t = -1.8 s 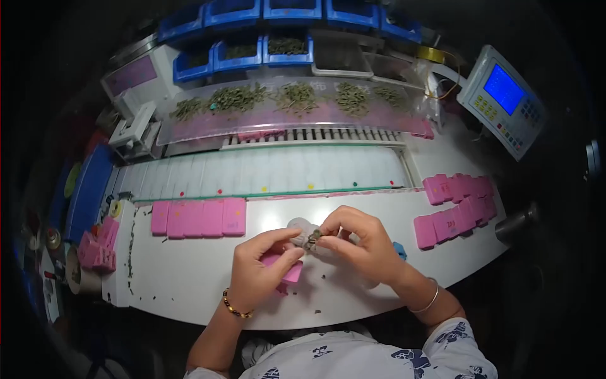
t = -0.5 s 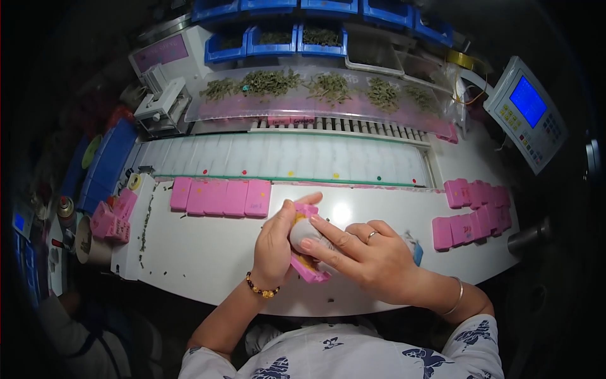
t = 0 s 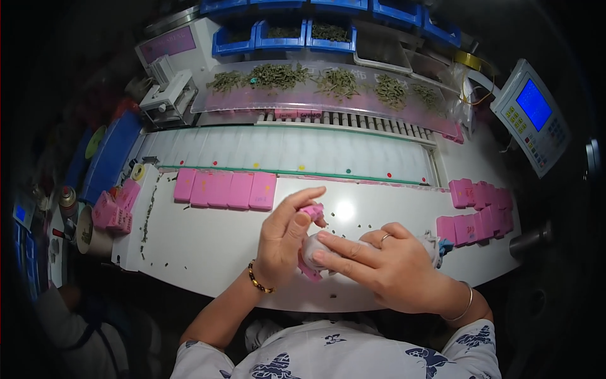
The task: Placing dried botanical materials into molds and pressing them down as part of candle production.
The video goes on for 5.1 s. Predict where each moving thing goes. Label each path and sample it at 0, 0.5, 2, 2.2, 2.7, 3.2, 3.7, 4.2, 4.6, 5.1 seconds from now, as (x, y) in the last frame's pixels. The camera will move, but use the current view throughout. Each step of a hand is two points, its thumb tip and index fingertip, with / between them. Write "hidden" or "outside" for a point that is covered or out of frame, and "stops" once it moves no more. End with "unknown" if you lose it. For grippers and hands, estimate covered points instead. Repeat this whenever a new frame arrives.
pink rubber mold: (309, 242) (287, 230) (344, 246) (339, 244) (340, 237) (344, 234) stops
pink rubber mold: (263, 190) (263, 190) (263, 190) (263, 190) (275, 200) (327, 225) (327, 206) (299, 228) (308, 242) (285, 240)
tied white cloth pouch: (367, 250) (377, 247) (402, 224) stops
small dark green molded ring: hidden hidden hidden hidden hidden hidden (303, 217) (294, 210) (306, 229) (331, 208)
left hand: (298, 214)/(316, 189) (262, 207)/(280, 179) (333, 245)/(336, 229) (327, 238)/(331, 227) (288, 213)/(270, 198) (332, 251)/(334, 194) (318, 232)/(302, 185) (278, 180)/(300, 202) (296, 198)/(306, 208) (257, 183)/(286, 208)
right hand: (358, 273)/(322, 253) (365, 266)/(333, 243) (349, 255)/(369, 222) (344, 250)/(363, 214) (344, 229)/(349, 218) (329, 249)/(331, 206) (350, 213)/(347, 180) (306, 276)/(306, 247) (315, 232)/(317, 210) (341, 224)/(347, 221)

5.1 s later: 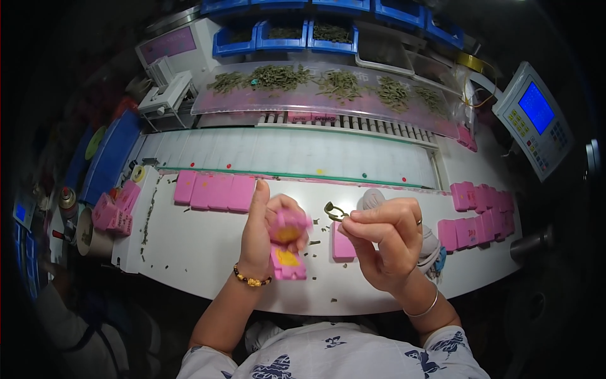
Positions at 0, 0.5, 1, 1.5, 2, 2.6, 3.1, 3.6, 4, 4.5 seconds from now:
pink rubber mold: (288, 244) (328, 276) (324, 242) (295, 241) (280, 219) (324, 238) (313, 237) (288, 214) (310, 209) (349, 230)
tied white cloth pouch: (405, 229) (405, 229) (405, 229) (405, 229) (405, 229) (376, 238) (369, 255) (391, 249) (414, 225) (414, 231)
left hand: (259, 185)/(288, 211) (331, 229)/(339, 231) (318, 218)/(325, 213) (305, 202)/(309, 199) (270, 182)/(281, 189) (303, 189)/(327, 201) (298, 204)/(308, 197) (258, 185)/(274, 181) (289, 179)/(316, 190) (334, 230)/(339, 211)
right hand: (345, 228)/(351, 227) (341, 233)/(348, 230) (360, 214)/(362, 206) (383, 193)/(382, 191) (392, 213)/(387, 173) (355, 258)/(324, 238) (351, 273)/(320, 253) (371, 265)/(344, 246) (407, 228)/(391, 200) (358, 240)/(364, 225)

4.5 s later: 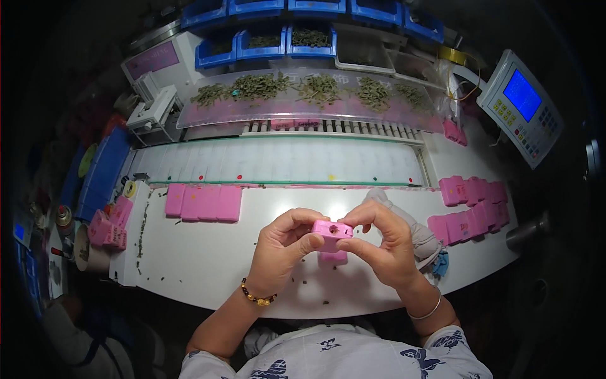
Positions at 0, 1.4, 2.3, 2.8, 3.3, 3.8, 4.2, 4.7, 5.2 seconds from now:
pink rubber mold: (331, 234) (164, 157) stops
pink rubber mold: (229, 203) (229, 203) (229, 203) (229, 203) (224, 204) (247, 205) (282, 213) (308, 240) (317, 219)
left hand: (315, 235)/(320, 216) (274, 216)/(258, 227) (270, 218)/(252, 230) (267, 218)/(253, 230) (215, 206)/(203, 196) (256, 216)/(243, 193) (293, 228)/(280, 193) (314, 267)/(326, 205) (319, 248)/(298, 210)
right hand: (340, 243)/(345, 228) (513, 153)/(519, 147) (514, 156)/(518, 152) (514, 156)/(517, 151) (517, 151)/(520, 145) (400, 202)/(399, 186) (335, 255)/(336, 220) (319, 259)/(315, 221) (348, 216)/(345, 182)

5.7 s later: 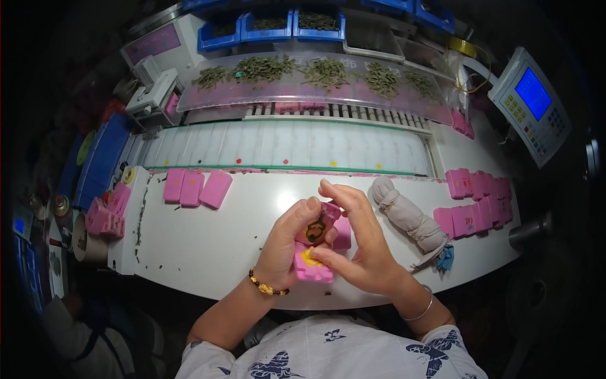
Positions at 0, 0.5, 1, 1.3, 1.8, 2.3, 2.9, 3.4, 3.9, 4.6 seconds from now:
pink rubber mold: (315, 244) (305, 242) (306, 273) (307, 274) (318, 272) (326, 238) (295, 237) (312, 231) (315, 236) (296, 201)
tied white cloth pouch: (410, 217) (410, 217) (410, 217) (410, 217) (410, 217) (410, 217) (410, 217) (411, 221) (385, 219) (403, 219)
small dark green molded ring: (316, 228) (305, 240) (329, 225) (335, 227) (329, 221) (339, 217) hidden hidden hidden hidden
left hand: (309, 199)/(326, 210) (287, 194)/(303, 206) (319, 225)/(326, 231) (329, 228)/(333, 240) (329, 231)/(333, 228) (322, 217)/(329, 213) (295, 191)/(306, 200) (296, 178)/(329, 191) (294, 177)/(329, 177) (283, 172)/(304, 182)
right hand: (316, 251)/(320, 192) (320, 246)/(322, 233) (335, 253)/(334, 243) (341, 252)/(336, 247) (338, 243)/(343, 241) (350, 222)/(350, 208) (447, 75)/(443, 74) (399, 220)/(385, 195) (366, 248)/(344, 215) (381, 219)/(373, 189)

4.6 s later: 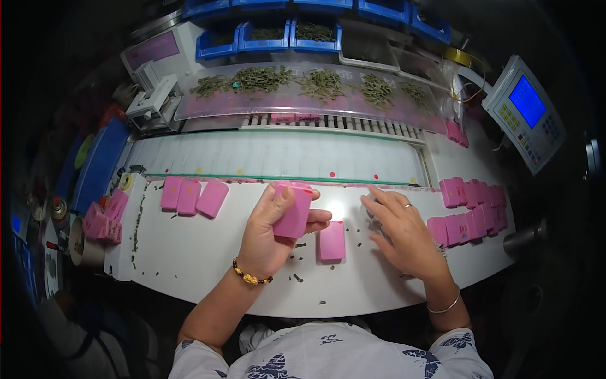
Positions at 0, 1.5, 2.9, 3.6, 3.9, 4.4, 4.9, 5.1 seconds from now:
pink rubber mold: (331, 241) (323, 215) (172, 145) stops
pink rubber mold: (292, 211) (141, 149) (141, 149) (141, 149) (141, 149) (141, 149) (141, 149) hidden
pink rubber mold: (212, 198) (212, 198) (242, 211) stops
pink rubber mold: (188, 197) (188, 197) (188, 197) (204, 205) (252, 215) (308, 241) (314, 216) (310, 217)
left hand: (280, 183)/(300, 192) (323, 218)/(311, 206) (257, 217)/(239, 191) (217, 211)/(205, 193) (273, 238)/(264, 187) (312, 270)/(318, 202) (332, 238)/(298, 191) (329, 234)/(301, 206)
right hand: (376, 229)/(368, 200) (329, 241)/(332, 192) (325, 264)/(324, 238) (321, 270)/(318, 244) (308, 268)/(308, 229) (318, 270)/(315, 226) (327, 230)/(332, 185) (325, 237)/(325, 201)

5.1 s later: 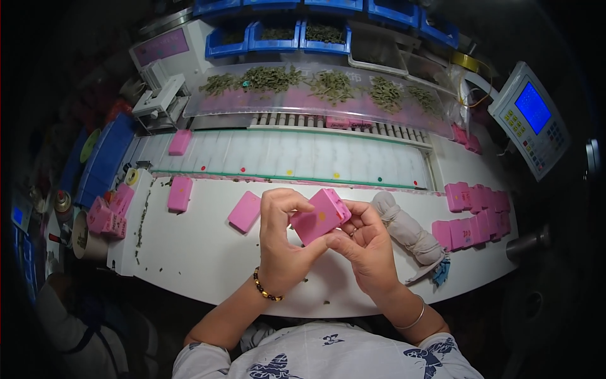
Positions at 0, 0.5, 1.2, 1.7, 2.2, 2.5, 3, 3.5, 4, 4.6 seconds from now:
pink rubber mold: (245, 211) (245, 211) (245, 211) (245, 211) (310, 242) (310, 223) (209, 146) (277, 180) (309, 234) (313, 222)
pink rubber mold: (320, 216) (329, 224) (261, 166) (179, 142) stops
left hand: (335, 234)/(309, 206) (323, 233)/(318, 213) (265, 177)/(257, 162) (236, 156)/(215, 137) (297, 254)/(307, 227) (305, 241)/(291, 220) (213, 153)/(204, 146) (277, 203)/(261, 176) (308, 254)/(299, 224) (312, 246)/(291, 195)
right hand: (331, 237)/(332, 201) (334, 238)/(334, 215) (324, 225)/(320, 206) (335, 244)/(331, 226) (311, 248)/(310, 222) (310, 233)/(316, 217) (323, 246)/(320, 224) (321, 238)/(326, 198) (312, 251)/(313, 211) (344, 214)/(335, 193)

